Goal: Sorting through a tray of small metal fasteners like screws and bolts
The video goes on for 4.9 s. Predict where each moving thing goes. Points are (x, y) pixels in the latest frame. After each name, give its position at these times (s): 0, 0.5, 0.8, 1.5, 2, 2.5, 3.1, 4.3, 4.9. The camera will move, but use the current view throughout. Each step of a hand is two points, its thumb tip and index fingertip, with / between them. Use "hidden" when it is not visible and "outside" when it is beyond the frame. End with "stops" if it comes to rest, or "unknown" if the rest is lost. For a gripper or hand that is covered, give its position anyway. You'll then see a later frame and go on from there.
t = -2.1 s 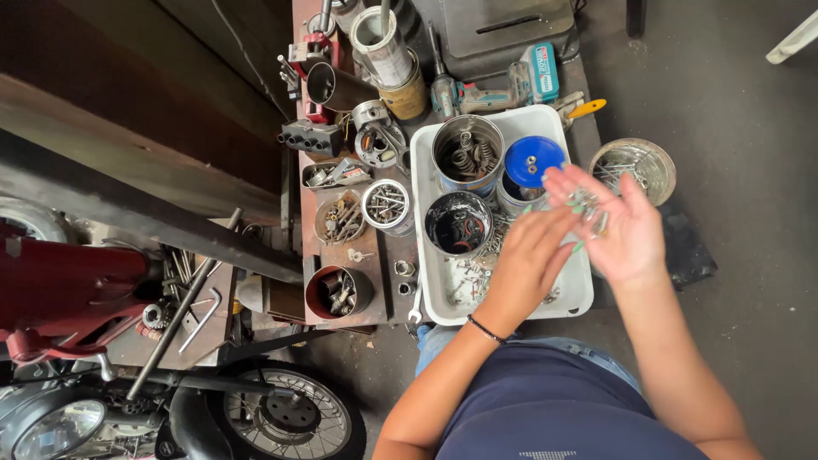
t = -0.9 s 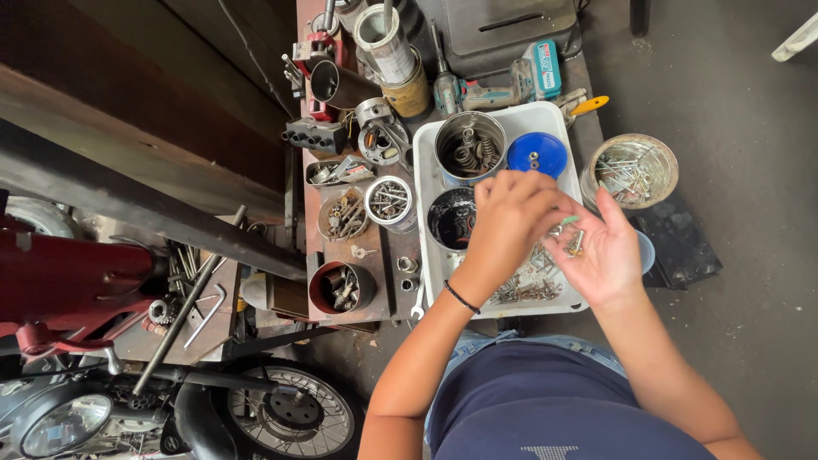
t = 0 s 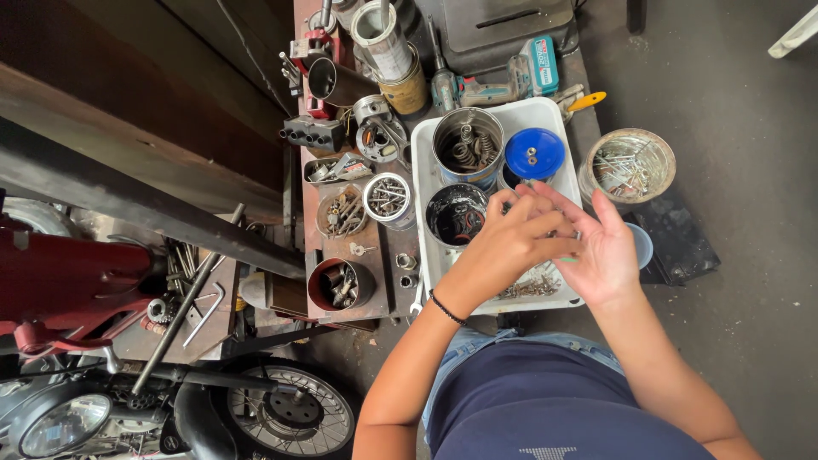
small handful of silver screws: (567, 238) (566, 239) (566, 240) (564, 240) (565, 241) (638, 171) hidden hidden hidden
small flat metal plate: hidden hidden hidden hidden hidden hidden hidden (523, 230) (637, 161)
left hand: (565, 250)/(566, 249) (564, 257)/(564, 249) (572, 244)/(571, 232) (571, 223)/(577, 218) (568, 230)/(567, 221) (504, 287)/(501, 278) (484, 290)/(486, 278) (508, 266)/(510, 251) (486, 289)/(487, 284)
right hand: (598, 187)/(539, 181) (593, 188)/(540, 192) (598, 191)/(566, 208) (592, 192)/(559, 210) (591, 197)/(555, 206) (642, 147)/(625, 160) (576, 195)/(569, 187) (537, 242)/(532, 224) (659, 185)/(656, 166)

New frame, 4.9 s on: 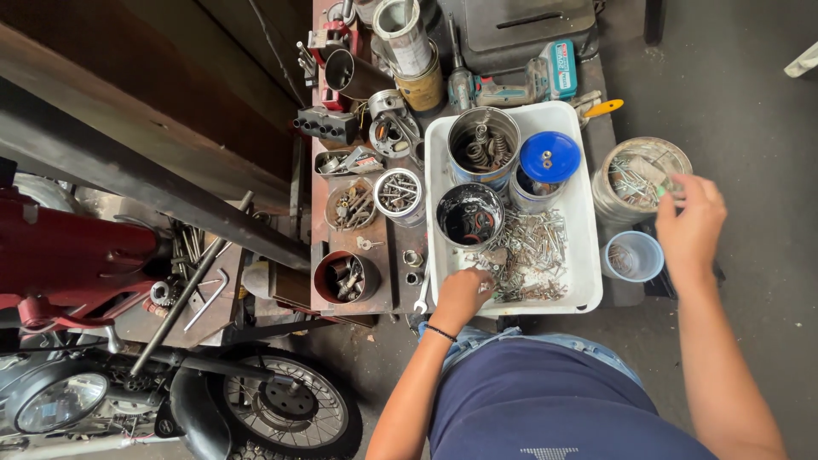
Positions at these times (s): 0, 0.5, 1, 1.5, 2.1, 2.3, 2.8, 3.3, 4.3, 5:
handful of long screws and bolts: hidden hidden hidden hidden (520, 283) (520, 286) (510, 285) (509, 280) (525, 265) (537, 259)
left hand: (490, 291)/(491, 286) (499, 290)/(506, 269) (474, 282)/(475, 275) (493, 281)/(496, 271) (514, 278)/(513, 271) (512, 275)/(512, 269) (503, 262)/(504, 263) (504, 250)/(517, 255) (512, 249)/(529, 250) (533, 237)/(547, 240)
right hand: (671, 197)/(669, 177) (530, 244)/(547, 218) (529, 262)/(524, 250) (527, 280)/(508, 257) (520, 295)/(520, 278) (514, 300)/(521, 286) (512, 301)/(520, 289) (518, 294)/(524, 295) (524, 245)/(520, 244) (524, 240)/(532, 234)

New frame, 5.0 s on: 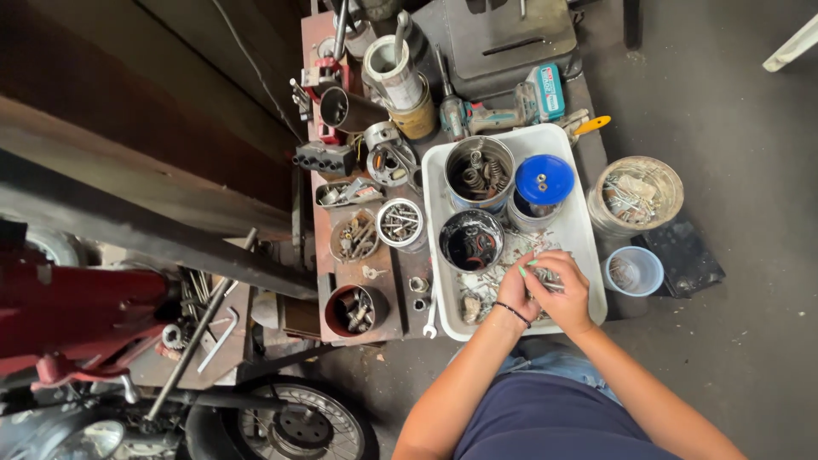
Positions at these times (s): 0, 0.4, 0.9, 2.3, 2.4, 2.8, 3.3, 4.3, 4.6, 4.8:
handful of long screws and bolts: (538, 280) (534, 280) (522, 281) (515, 279) (513, 277) (513, 275) (512, 271) (503, 259) stops
left hand: (533, 255)/(546, 257) (529, 246)/(547, 246) (512, 252)/(529, 248) (502, 254)/(521, 245) (499, 252)/(519, 244) (497, 246)/(515, 240) (497, 241)/(516, 235) (492, 237)/(510, 229) (493, 237)/(514, 227) (494, 238)/(517, 228)
right hand: (524, 267)/(532, 262) (526, 273)/(534, 262) (534, 274)/(539, 254) (657, 187)/(660, 166) (650, 188)/(650, 175) (531, 289)/(527, 282) (659, 207)/(654, 203) (506, 279)/(504, 269) (622, 206)/(629, 195) (685, 170)/(685, 162)

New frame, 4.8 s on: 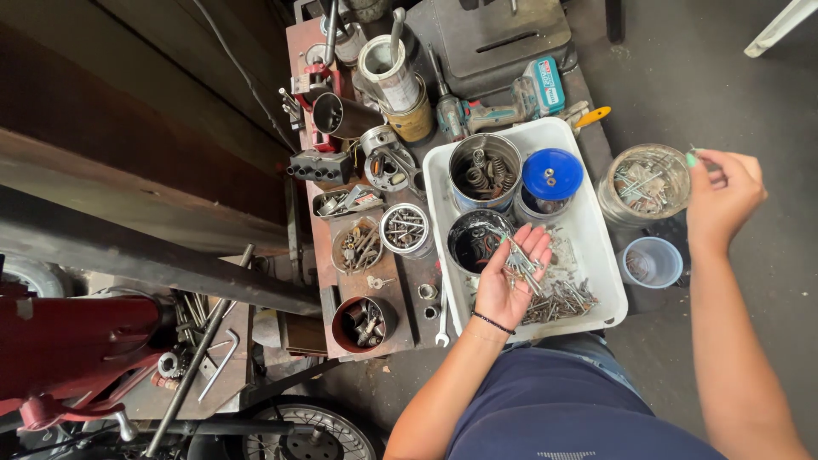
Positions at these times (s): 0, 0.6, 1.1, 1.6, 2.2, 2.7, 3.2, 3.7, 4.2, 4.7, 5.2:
handful of long screws and bolts: (521, 264) (514, 253) (518, 250) (530, 264) (527, 268) (527, 267) (522, 263) (526, 266) (539, 270) (526, 266) (538, 267)
left hand: (506, 241)/(529, 229) (505, 237)/(526, 223) (508, 241)/(530, 227) (512, 240)/(534, 224) (510, 243)/(530, 229) (514, 246)/(534, 234) (507, 244)/(526, 230) (512, 242)/(535, 228) (529, 249)/(552, 237) (509, 243)/(531, 227) (517, 242)/(547, 225)
right hand: (699, 159)/(698, 150) (517, 273)/(502, 259) (520, 279)/(507, 263) (682, 249)/(691, 218) (550, 308)/(546, 284) (589, 251)/(583, 255) (624, 213)/(619, 219) (555, 291)/(530, 290) (545, 296)/(538, 292) (668, 241)/(662, 235) (653, 246)/(646, 229)

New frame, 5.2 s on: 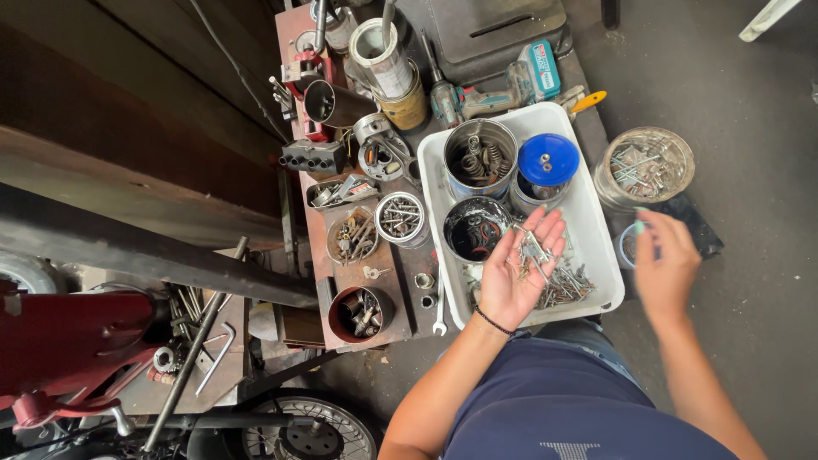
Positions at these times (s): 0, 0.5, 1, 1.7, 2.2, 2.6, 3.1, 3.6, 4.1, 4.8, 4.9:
handful of long screws and bolts: (533, 254) (528, 252) (537, 254) (542, 253) (533, 255) (532, 256) (543, 259) (579, 247) (574, 240) (643, 187) (647, 181)
left hand: (512, 230)/(542, 211) (516, 227)/(551, 208) (519, 227)/(550, 206) (521, 226)/(548, 203) (517, 228)/(538, 201) (515, 228)/(538, 200) (526, 226)/(550, 200) (558, 211)/(585, 184) (517, 208)/(537, 169) (664, 152)/(667, 132) (680, 139)/(682, 123)
right hand: (648, 231)/(641, 214) (534, 257)/(530, 244) (553, 254)/(556, 246) (626, 239)/(629, 217) (543, 288)/(530, 269) (552, 296)/(548, 271) (618, 265)/(595, 225) (630, 220)/(599, 195) (608, 211)/(578, 192) (645, 155)/(625, 154) (653, 158)/(635, 160)

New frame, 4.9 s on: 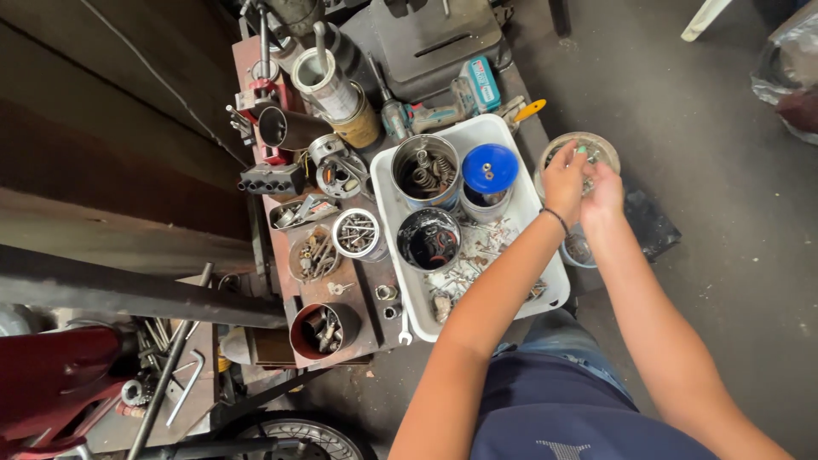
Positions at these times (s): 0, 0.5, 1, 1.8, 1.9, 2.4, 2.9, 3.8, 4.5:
handful of mixed small fasteners: hidden hidden hidden (504, 293) (502, 292) (484, 299) (482, 284) (498, 272) (497, 269)
left hand: (605, 139)/(608, 123) (604, 133)/(605, 129) (490, 283)/(475, 272) (495, 265)/(489, 270) (484, 263)/(486, 275) (479, 262)/(478, 272) (467, 255)/(484, 252) (498, 247)/(520, 245) (498, 237)/(517, 227)
right hand: (595, 156)/(579, 160) (597, 147)/(588, 148) (520, 260)/(513, 257) (493, 262)/(505, 282) (488, 262)/(502, 284) (478, 309)/(490, 304) (484, 277)/(485, 285) (500, 266)/(489, 258) (502, 263)/(494, 247)

